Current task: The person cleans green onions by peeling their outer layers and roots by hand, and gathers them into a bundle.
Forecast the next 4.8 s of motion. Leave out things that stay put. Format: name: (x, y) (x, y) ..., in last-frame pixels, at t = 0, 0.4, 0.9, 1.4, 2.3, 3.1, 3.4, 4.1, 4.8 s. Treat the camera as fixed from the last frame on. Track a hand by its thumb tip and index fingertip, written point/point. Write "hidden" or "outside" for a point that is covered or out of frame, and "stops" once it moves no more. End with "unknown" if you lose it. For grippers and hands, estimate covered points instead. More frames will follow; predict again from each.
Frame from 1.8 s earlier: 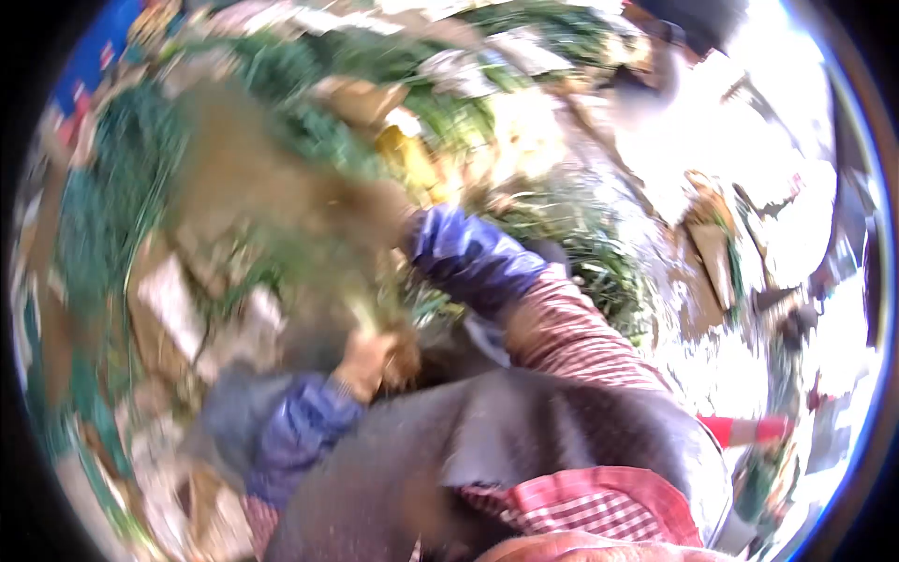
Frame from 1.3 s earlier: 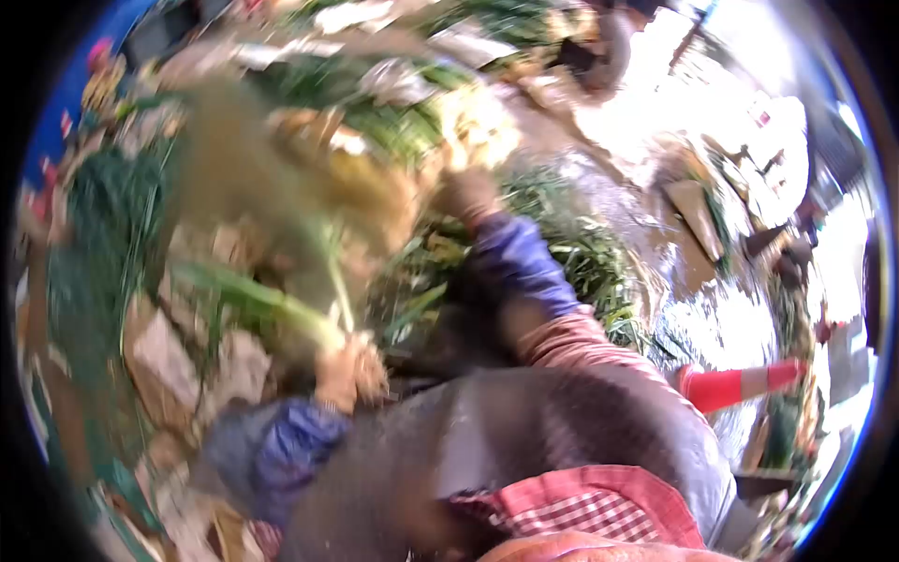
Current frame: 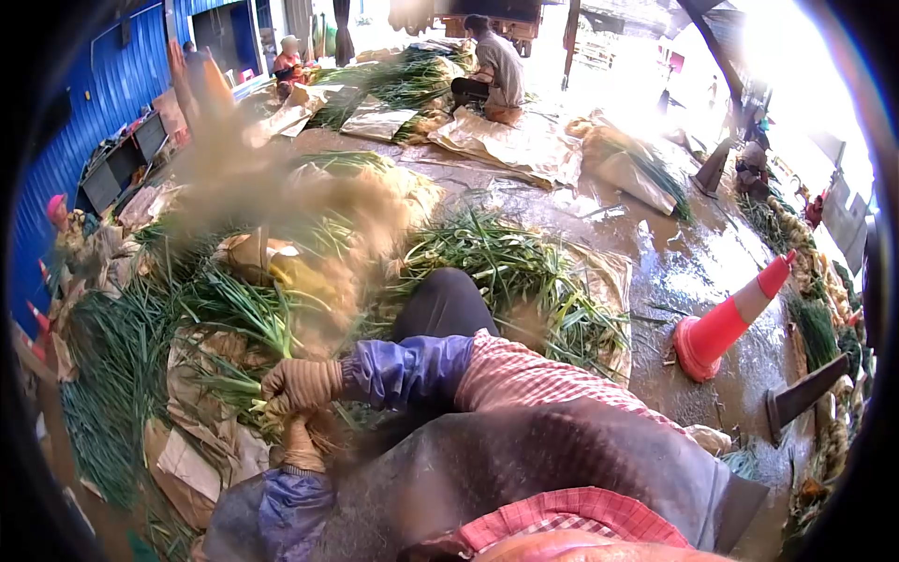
bunch of green onions: (253, 393) (267, 394) (277, 394) (281, 390) (204, 406) (226, 406) (225, 409) (243, 394) (235, 404)
left hand: (302, 406)/(308, 405) (291, 404)/(293, 392) (304, 406)/(309, 399) (313, 412)/(321, 404) (230, 405)/(222, 387) (242, 410)/(242, 397) (241, 411)/(242, 405) (248, 394)/(251, 389) (262, 400)/(255, 390)
right hand: (269, 414)/(274, 405) (288, 341)/(297, 338) (298, 384)/(311, 403) (317, 401)/(321, 402) (410, 234)/(404, 224) (343, 438)/(338, 441) (350, 422)/(345, 423) (426, 294)/(426, 289) (458, 286)/(458, 280)

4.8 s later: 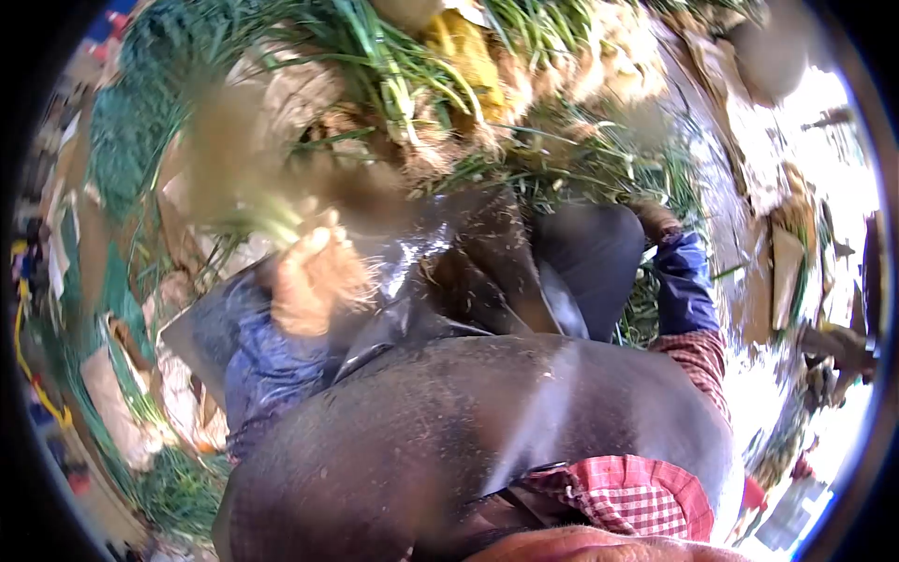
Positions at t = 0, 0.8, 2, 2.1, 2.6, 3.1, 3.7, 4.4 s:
bunch of green onions: (274, 222) (278, 215) (268, 238) (264, 241) (269, 235) (303, 229) (327, 224) (267, 260)
single green onion: hidden (475, 30) (392, 137) (381, 141) (433, 188) (462, 182) (390, 167) (483, 150)
left hand: (320, 235)/(316, 206) (341, 232)/(341, 202) (350, 248)/(363, 223) (345, 248)/(350, 221) (338, 249)/(337, 220) (368, 259)/(375, 230) (372, 257)/(378, 237) (369, 288)/(362, 259)
right hand: (624, 215)/(627, 205) (484, 40)/(490, 39) (384, 165)/(384, 161) (413, 157)/(404, 152) (611, 135)/(577, 121) (401, 206)/(393, 198) (461, 91)/(430, 76) (420, 220)/(413, 198)

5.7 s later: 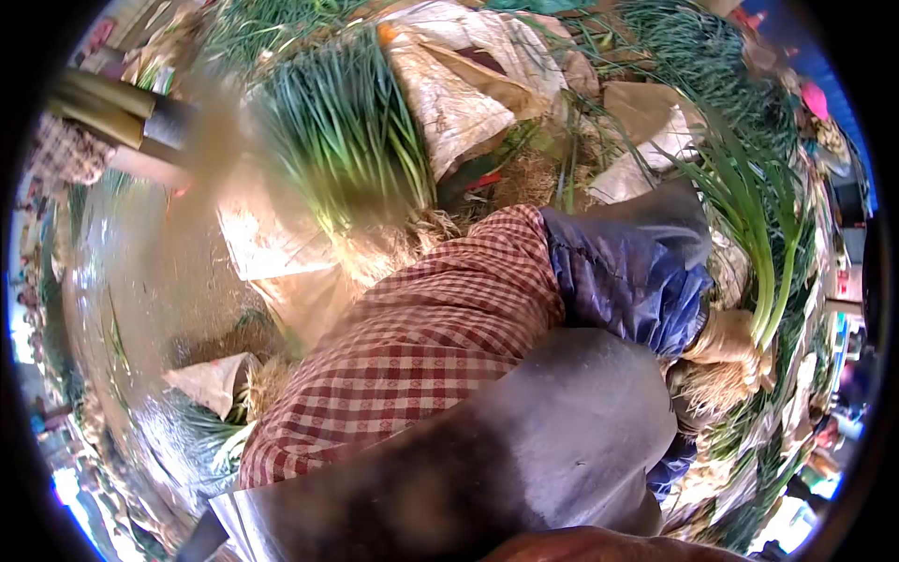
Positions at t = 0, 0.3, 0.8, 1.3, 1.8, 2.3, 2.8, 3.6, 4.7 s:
bunch of green onions: (766, 281) (752, 151) (453, 84) (414, 146) (405, 141) (405, 141) (405, 141) (405, 141) hidden
left hand: (751, 382)/(764, 364) (770, 274)/(778, 254) (477, 131)/(486, 128) (429, 188)/(428, 185) (365, 155)/(361, 152) (419, 221)/(420, 230) (445, 198)/(454, 180) (624, 151)/(638, 134) (644, 130)/(641, 126)
right hand: (730, 377)/(717, 357) (742, 390)/(717, 388) (755, 398)/(757, 379) (748, 364)/(743, 346) (739, 325)/(728, 312) (741, 308)/(735, 299) (748, 424)/(757, 412) (702, 385)/(697, 383) (681, 519)/(678, 518)

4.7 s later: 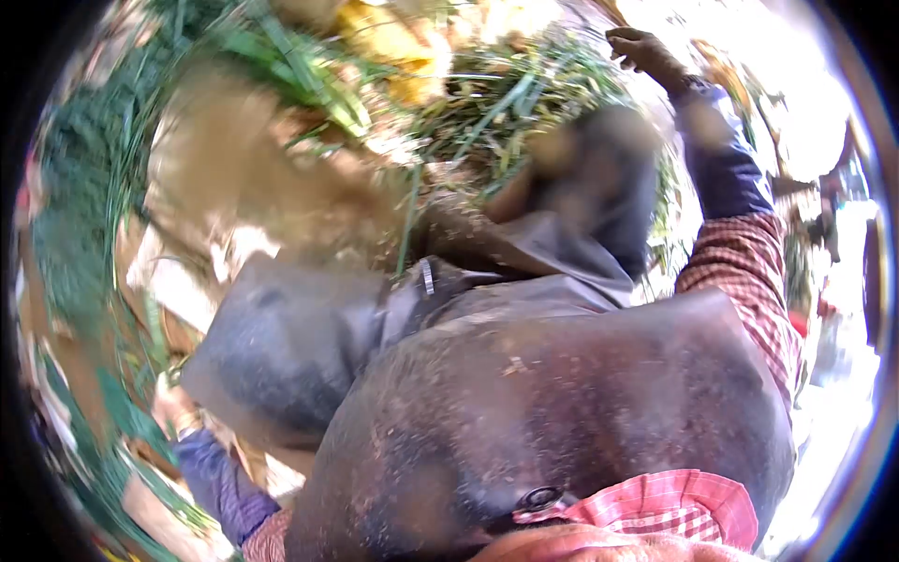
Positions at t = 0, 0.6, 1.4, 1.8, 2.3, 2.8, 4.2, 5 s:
left hand: (177, 371)/(175, 368) (510, 52)/(538, 5) (218, 222)/(215, 200) (260, 75)/(268, 46) (290, 53)/(296, 33) (292, 53)/(293, 37) (275, 55)/(273, 40) outside
right hand: (608, 44)/(603, 40) (698, 223)/(694, 226) (458, 15)/(454, 14) (412, 9)/(428, 13) outside (403, 0)/outside outside outside

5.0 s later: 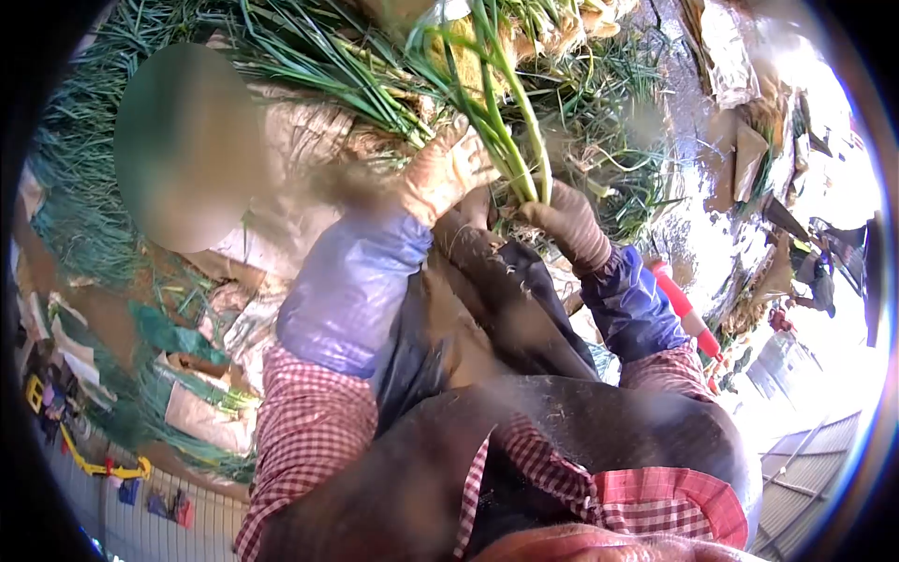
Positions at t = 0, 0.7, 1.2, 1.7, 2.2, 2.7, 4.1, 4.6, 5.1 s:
long green onion stalks: (511, 119) (711, 126) (650, 251) (657, 249) (692, 232) (668, 196) hidden hidden hidden
pile of green onion trimmings: (597, 119) (597, 119) (597, 119) (597, 119) (597, 119) (597, 119) (533, 164) (585, 170) (585, 179)
left hand: (461, 122)/(483, 116) (603, 156)/(602, 147) (642, 266)/(634, 240) (655, 235)/(663, 226) (596, 202)/(592, 190) (508, 242)/(508, 244) (453, 152)/(432, 150) (534, 194)/(514, 175) (509, 172)/(502, 170)
right hand: (532, 200)/(521, 183) (711, 240)/(719, 210) (688, 300)/(684, 291) (660, 329)/(665, 316) (696, 299)/(692, 291) (655, 260)/(670, 243) (507, 116)/(510, 105) (589, 211)/(590, 199) (593, 239)/(594, 220)

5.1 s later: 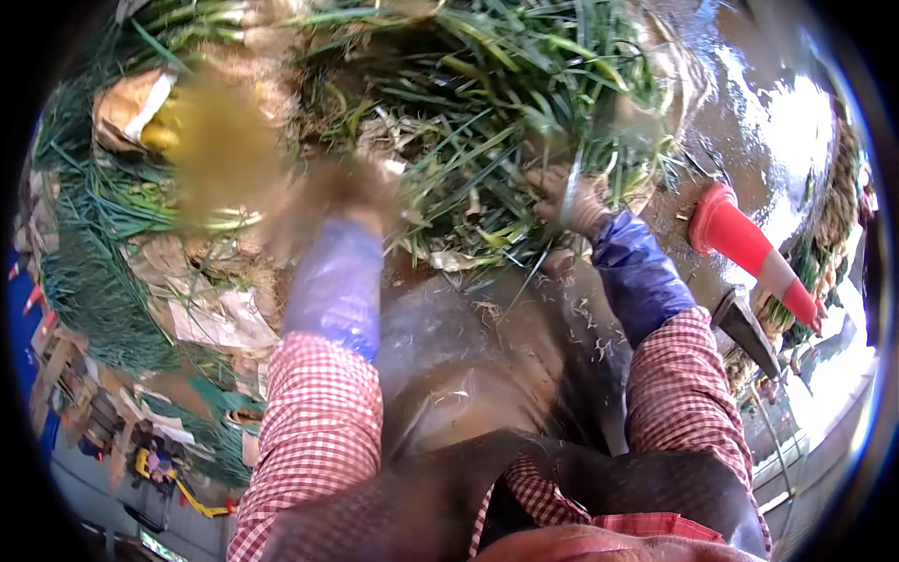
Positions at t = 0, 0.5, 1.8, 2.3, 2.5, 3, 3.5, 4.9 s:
pile of green onion trimmings: (485, 119) (600, 54) (600, 54) (609, 21) outside hidden hidden hidden
beige woven sack sheet: (667, 91) (667, 91) (675, 74) (650, 23) outside hidden hidden hidden
left hand: (376, 169)/(372, 169) (577, 227)/(566, 197) (473, 136)/(471, 143) (693, 148)/(680, 150) (811, 184)/(792, 185) unknown
right hand: (539, 209)/(529, 176) (680, 255)/(672, 221) (677, 101)/(671, 108) (662, 67)/(661, 62) (707, 23)/(700, 14) unknown

